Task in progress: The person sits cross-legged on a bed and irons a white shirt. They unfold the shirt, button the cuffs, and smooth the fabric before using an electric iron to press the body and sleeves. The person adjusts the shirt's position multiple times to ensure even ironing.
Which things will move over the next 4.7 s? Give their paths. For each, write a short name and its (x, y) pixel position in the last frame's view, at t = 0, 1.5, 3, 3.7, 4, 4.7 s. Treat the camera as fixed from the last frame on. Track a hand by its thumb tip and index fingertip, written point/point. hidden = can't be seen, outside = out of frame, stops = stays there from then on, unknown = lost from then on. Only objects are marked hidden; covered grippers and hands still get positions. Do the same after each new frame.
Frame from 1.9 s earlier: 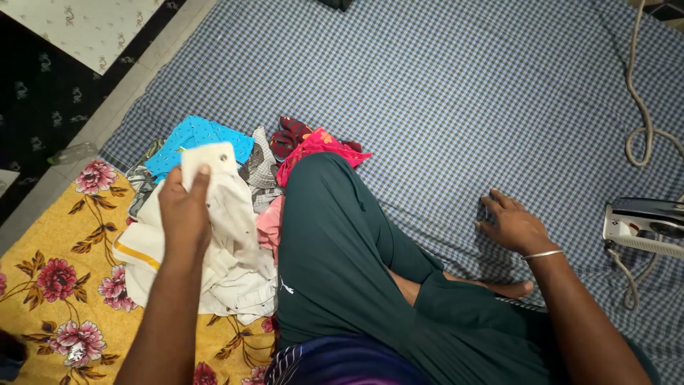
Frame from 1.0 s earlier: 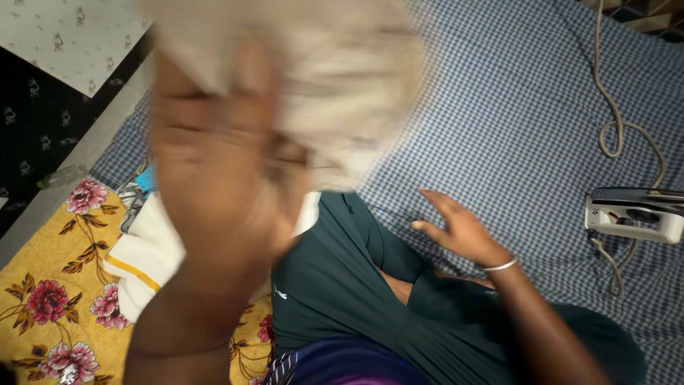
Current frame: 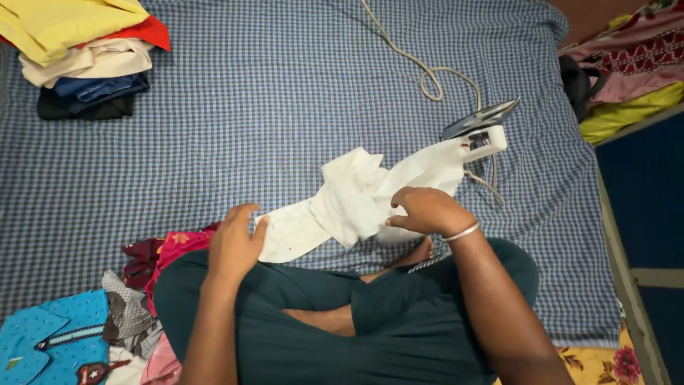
white patterned shirt: (355, 201) (327, 208) (365, 253) (371, 247) (345, 234) (368, 205)
left hand: (264, 219)/(253, 206) (248, 199)/(258, 204) (359, 224)/(363, 216) (376, 233)/(361, 187) (308, 201)/(302, 189) (322, 244)/(316, 228)
right hand: (392, 222)/(396, 206) (386, 200)/(407, 195) (381, 228)/(371, 220) (377, 214)/(374, 212) (378, 240)/(372, 230) (449, 153)/(449, 143)

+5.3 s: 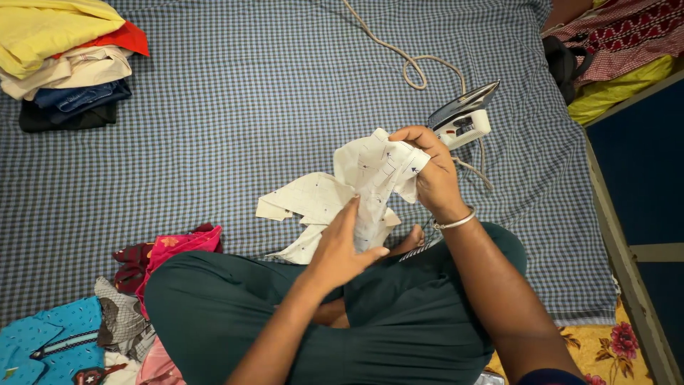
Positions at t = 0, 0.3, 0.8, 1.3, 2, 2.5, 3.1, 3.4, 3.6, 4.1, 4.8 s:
white patterned shirt: (361, 190) (360, 188) (376, 196) (334, 193) (362, 175) (357, 171) (358, 173) (361, 169) (362, 168) (350, 168) (359, 165)
light pink floral garment: (158, 366) (158, 366) (158, 366) (158, 366) (158, 366) (158, 366) (142, 346) (39, 382) outside outside (111, 362)
left hand: (383, 249)/(356, 198) (376, 229)/(367, 210) (325, 226)/(314, 218) (289, 286)/(280, 278) (132, 287)/(95, 286) (132, 333)/(125, 331) (139, 347)/(120, 353) outside outside outside outside/(153, 370)
right hand: (405, 152)/(396, 139) (397, 160)/(384, 149) (447, 137)/(438, 126) (398, 155)/(384, 150) (422, 154)/(413, 148) (420, 153)/(413, 148) (415, 149)/(408, 145) (416, 150)/(411, 146) (414, 148)/(409, 145) (410, 149)/(406, 146) (414, 146)/(411, 144)

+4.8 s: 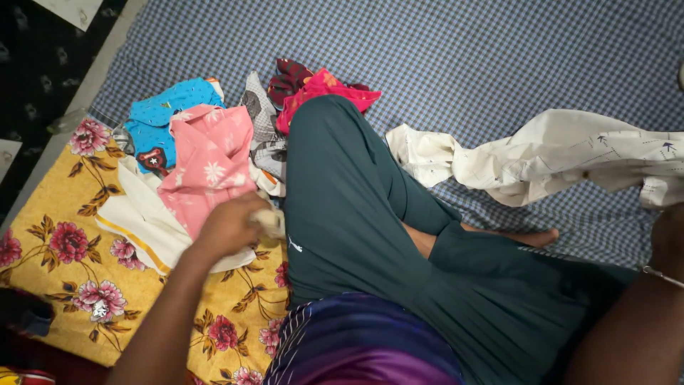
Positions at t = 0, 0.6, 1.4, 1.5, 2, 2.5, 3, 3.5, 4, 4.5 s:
white patterned shirt: (550, 155) (554, 151) (617, 211) (625, 221) (613, 162) (493, 162) (497, 196) (562, 202) (497, 231) (566, 212)
khaki garment: (269, 222) (153, 164) (247, 223) stops
left hand: (254, 227)/(264, 207) (67, 149)/(74, 131) (511, 229)/(519, 171) (506, 206)/(521, 165) (418, 44)/(421, 36) (381, 97)/(397, 85) (398, 236)/(422, 229) (475, 287)/(526, 211) (439, 169)/(450, 150) (503, 194)/(504, 178)
right hand: (653, 176)/(649, 171) (659, 174)/(655, 172) outside outside outside (579, 304)/(575, 264) (464, 281)/(473, 230) (480, 256)/(473, 248) (510, 269)/(509, 254) (577, 241)/(622, 211)

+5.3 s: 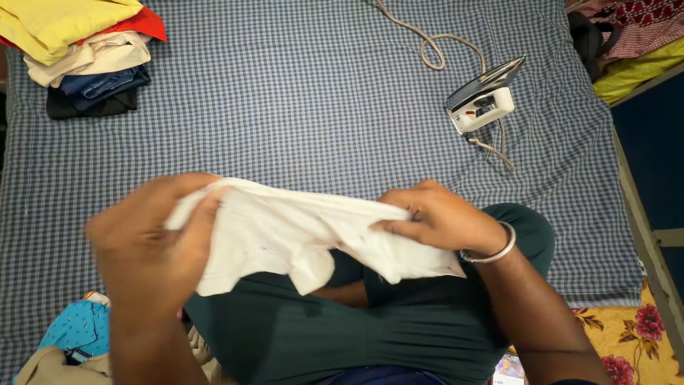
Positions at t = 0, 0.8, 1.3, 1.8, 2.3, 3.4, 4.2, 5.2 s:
white patterned shirt: (310, 235) (322, 182) (324, 198) (307, 200) (310, 199) (331, 162) (333, 162) (322, 165)
left hand: (213, 193)/(206, 178) (168, 174)/(154, 177) (305, 174)/(296, 170) (192, 169)/(176, 168) (306, 216)/(293, 204) (352, 192)/(348, 186) (338, 186)/(351, 177) (353, 193)/(356, 190)
right hand: (384, 230)/(379, 219) (465, 123)/(466, 121) (363, 204)/(360, 187) (477, 126)/(480, 125) (332, 243)/(334, 186) (373, 171)/(365, 160) (372, 159)/(374, 152) (363, 190)/(358, 182)

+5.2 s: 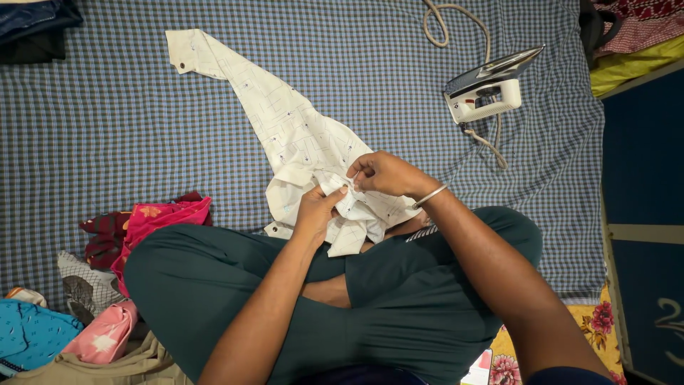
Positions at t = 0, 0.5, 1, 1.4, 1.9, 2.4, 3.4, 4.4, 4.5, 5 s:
right hand: (357, 189)/(351, 179) (353, 175)/(353, 177) (356, 176)/(355, 182) (353, 178)/(353, 183) (356, 183)/(348, 182) (351, 189)/(351, 184) (346, 191)/(347, 181) (348, 180)/(347, 176) stops

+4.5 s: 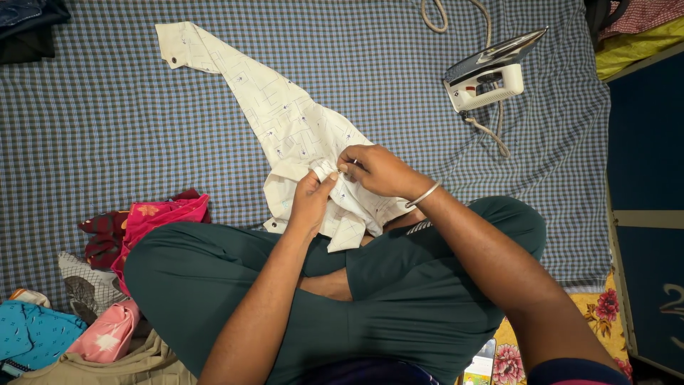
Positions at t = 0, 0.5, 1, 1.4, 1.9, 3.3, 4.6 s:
left hand: (335, 175)/(340, 167) (338, 175)/(342, 171) (331, 174)/(336, 168) (322, 173)/(327, 161) (304, 164)/(307, 150) (336, 183)/(329, 177) (337, 179)/(336, 169)
right hand: (343, 170)/(343, 167) (346, 174)/(345, 168) (346, 179)/(341, 168) (348, 188)/(351, 180) (357, 201)/(353, 182) (355, 157)/(358, 147) (349, 178)/(350, 171)

